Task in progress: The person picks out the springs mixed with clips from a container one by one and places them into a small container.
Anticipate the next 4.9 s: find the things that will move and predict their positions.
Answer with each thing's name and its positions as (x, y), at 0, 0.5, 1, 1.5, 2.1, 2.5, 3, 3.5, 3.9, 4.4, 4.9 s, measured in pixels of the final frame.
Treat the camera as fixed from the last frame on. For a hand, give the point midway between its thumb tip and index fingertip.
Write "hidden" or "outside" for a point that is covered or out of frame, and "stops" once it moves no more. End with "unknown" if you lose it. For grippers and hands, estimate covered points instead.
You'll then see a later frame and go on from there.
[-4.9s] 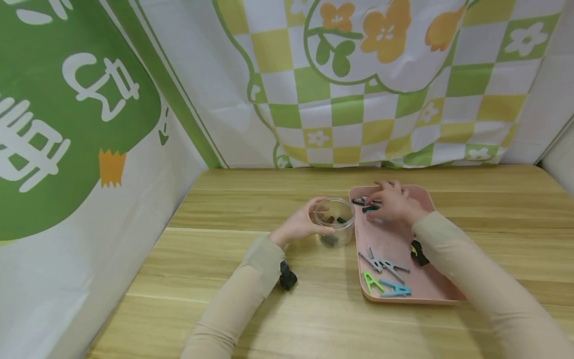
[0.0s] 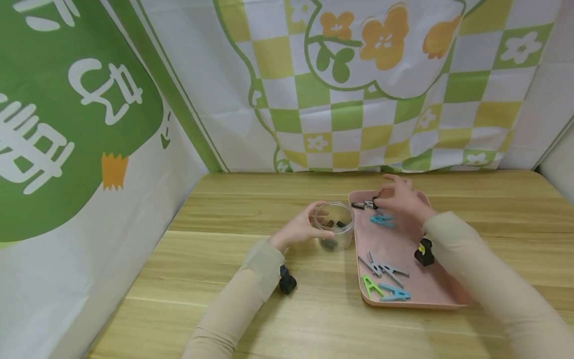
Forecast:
small black spring: (375, 203) (371, 199) (368, 205) (361, 204) (345, 212) (341, 215) hidden hidden hidden hidden hidden
right hand: (366, 199) (364, 197) (361, 203) (353, 203) (337, 209) (332, 213) (333, 212) (336, 210) (343, 206) (350, 202) (354, 200)

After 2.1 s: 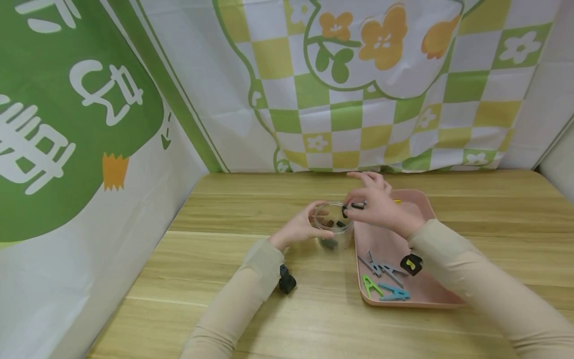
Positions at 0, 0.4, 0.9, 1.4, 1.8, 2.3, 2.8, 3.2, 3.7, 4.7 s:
right hand: (336, 209) (332, 212) (332, 212) (335, 209) (342, 206) (350, 202) (353, 200) (355, 200) (353, 202) (351, 205)

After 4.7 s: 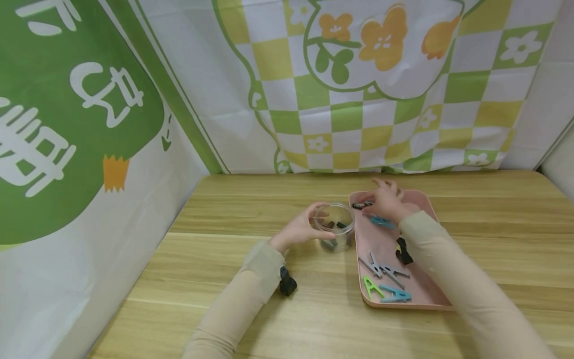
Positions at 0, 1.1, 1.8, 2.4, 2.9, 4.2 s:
small black spring: (358, 207) (358, 208) (358, 206) (357, 204) (358, 199) (361, 189)
right hand: (352, 206) (353, 207) (353, 204) (353, 202) (354, 199) (358, 189)

